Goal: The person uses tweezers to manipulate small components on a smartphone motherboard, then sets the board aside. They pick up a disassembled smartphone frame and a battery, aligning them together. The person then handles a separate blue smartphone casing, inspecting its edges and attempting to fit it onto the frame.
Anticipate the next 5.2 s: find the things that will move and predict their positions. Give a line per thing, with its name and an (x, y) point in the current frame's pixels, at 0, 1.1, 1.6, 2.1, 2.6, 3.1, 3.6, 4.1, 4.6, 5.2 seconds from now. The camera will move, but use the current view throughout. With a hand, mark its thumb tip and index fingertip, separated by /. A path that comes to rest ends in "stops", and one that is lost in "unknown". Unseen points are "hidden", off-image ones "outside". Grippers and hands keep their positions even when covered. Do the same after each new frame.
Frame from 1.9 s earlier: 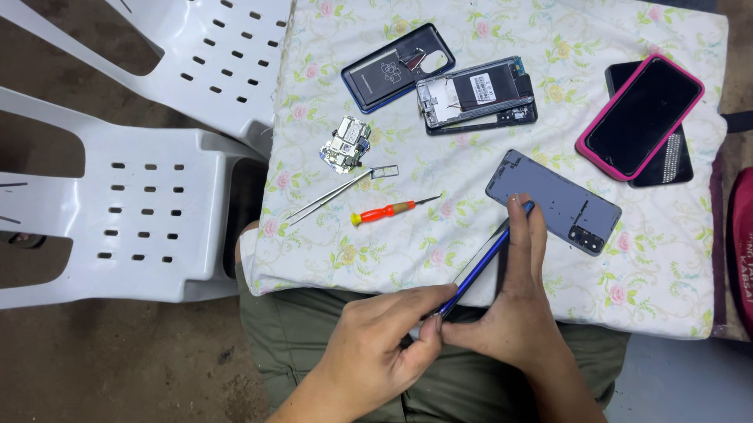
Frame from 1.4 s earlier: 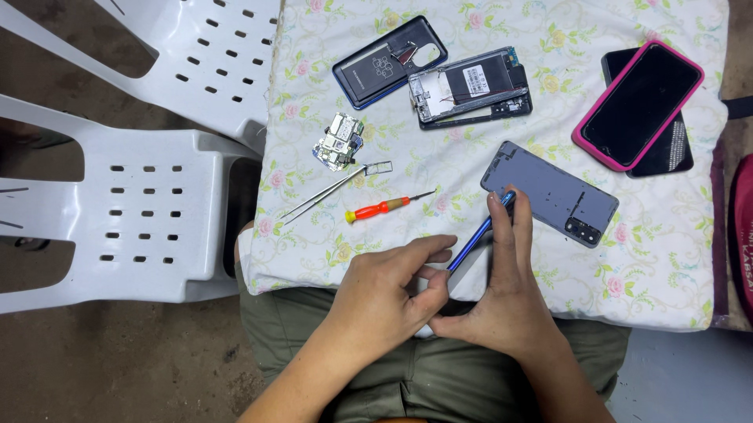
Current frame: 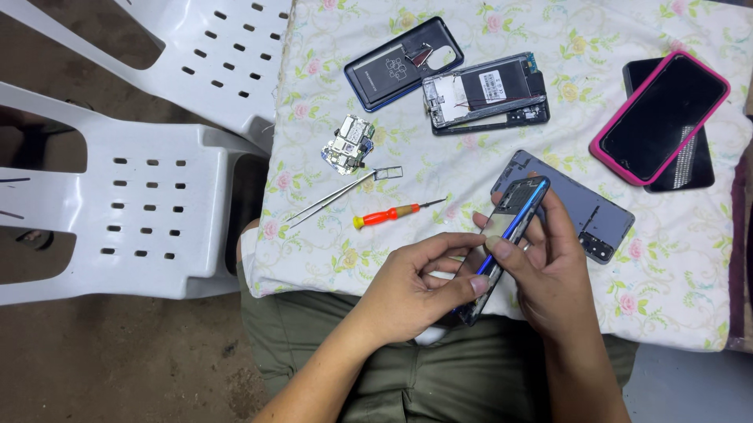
blue-edged phone casing frame: (499, 244) (519, 238) (524, 238) (523, 237) (524, 238) (525, 239) (524, 239) (541, 233) (511, 215) (520, 221)
phone body with exposed battery: (504, 254) (525, 245) (528, 243) (528, 241) (530, 242) (532, 244) (533, 245) (563, 245) (537, 247) (538, 248)
left hand: (480, 288)/(483, 244) (444, 258)/(445, 248) (442, 262)/(420, 266) (433, 259)/(417, 266) (433, 256)/(416, 267) (431, 255)/(413, 262) (436, 246)/(438, 236) (529, 299)/(516, 220) (489, 246)/(492, 213) (510, 262)/(495, 217)
right hand: (499, 243)/(525, 182) (513, 237)/(566, 182) (516, 238)/(565, 188) (515, 238)/(565, 187) (516, 239)/(566, 189) (515, 241)/(566, 187) (517, 242)/(565, 186) (549, 246)/(574, 176) (557, 235)/(552, 187) (571, 226)/(556, 186)

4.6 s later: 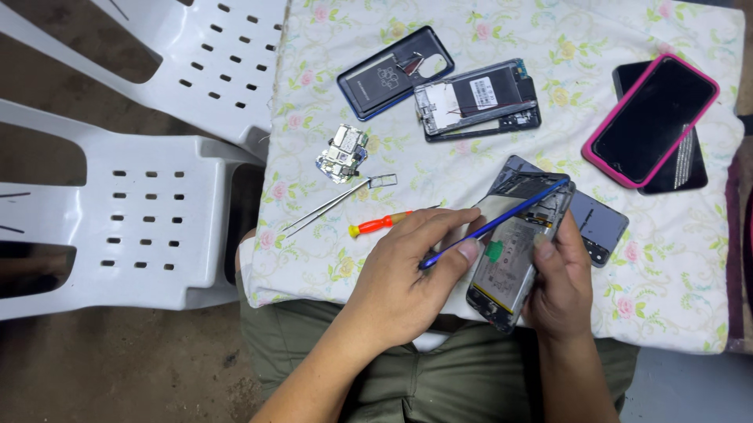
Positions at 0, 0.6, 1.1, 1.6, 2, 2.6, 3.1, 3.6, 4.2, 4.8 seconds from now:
blue-edged phone casing frame: (494, 220) (503, 226) (505, 237) (446, 212) (420, 212) (404, 209) (435, 230) (509, 268) (586, 259) (585, 255)
phone body with exposed battery: (518, 253) (521, 253) (523, 256) (525, 267) (532, 262) (542, 259) (561, 261) (556, 258) stops
small black motherboard cover plate: hidden hidden hidden (503, 210) (487, 215) stops
left hand: (470, 252)/(474, 218) (490, 268)/(477, 222) (497, 291)/(472, 218) (428, 247)/(445, 221) (404, 242)/(426, 210) (375, 229)/(411, 223) (399, 242)/(415, 220) (457, 280)/(464, 248) (461, 245)/(473, 247) (459, 242)/(476, 222)
right hand: (542, 239)/(536, 191) (555, 229)/(541, 190) (529, 249)/(531, 193) (545, 249)/(526, 198) (562, 242)/(533, 202) (588, 232)/(542, 202) (565, 239)/(626, 205) (543, 270)/(539, 246) (612, 259)/(607, 239) (611, 255)/(606, 234)

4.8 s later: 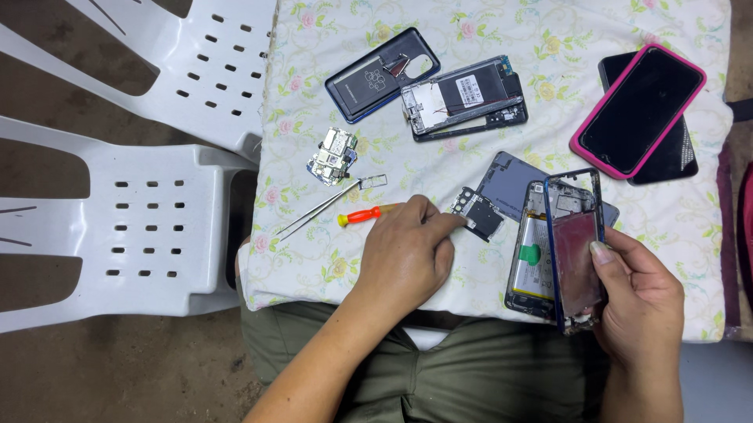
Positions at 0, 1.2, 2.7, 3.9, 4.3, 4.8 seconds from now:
blue-edged phone casing frame: (575, 251) (590, 254) (424, 305) (419, 310) (420, 305) (422, 301)
left hand: (445, 242)/(461, 221) (450, 223)/(440, 221) (408, 257)/(403, 252) (407, 280)/(408, 267) (410, 268)/(410, 262) (408, 265)/(407, 258)
right hand: (601, 250)/(596, 230) (612, 248)/(597, 226) (440, 271)/(421, 261) (446, 280)/(426, 269) (446, 276)/(426, 263) (449, 277)/(430, 265)

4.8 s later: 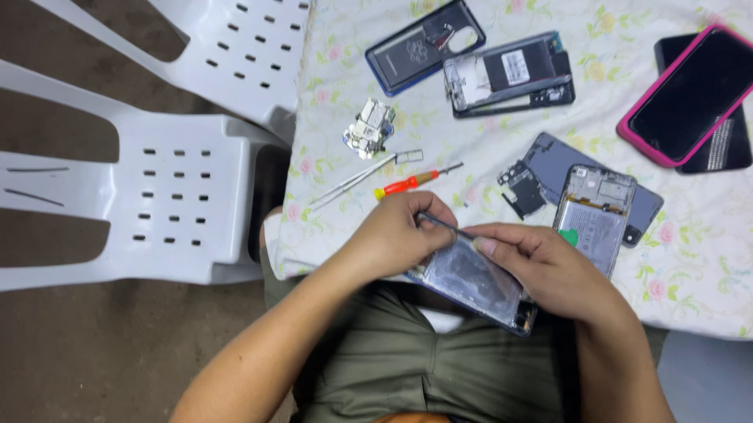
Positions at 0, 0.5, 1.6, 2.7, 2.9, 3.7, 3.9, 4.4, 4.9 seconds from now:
blue-edged phone casing frame: (464, 273) (469, 294) (454, 225) (427, 202) (431, 184) (418, 199) stops
phone body with exposed battery: (591, 233) (591, 233) (591, 233) (588, 234) (599, 246) (593, 322) (580, 328) (513, 334) (507, 344)
small black motherboard cover plate: (522, 189) (522, 189) (522, 189) (522, 189) (522, 189) (518, 233) (522, 252) (521, 287) (514, 287)
left hand: (448, 239)/(447, 232) (459, 252)/(456, 240) (432, 219)/(448, 170) (428, 194)/(400, 162) (487, 201)/(468, 168) (479, 233)/(473, 237) (477, 248)/(474, 254) (497, 298)/(497, 261) (492, 295)/(490, 261)
right hand: (486, 254)/(466, 243) (486, 261)/(463, 253) (502, 254)/(502, 208) (547, 254)/(641, 215) (598, 242)/(607, 226) (612, 287)/(594, 269) (599, 292)/(582, 272) (593, 305)/(539, 292) (571, 310)/(533, 304)

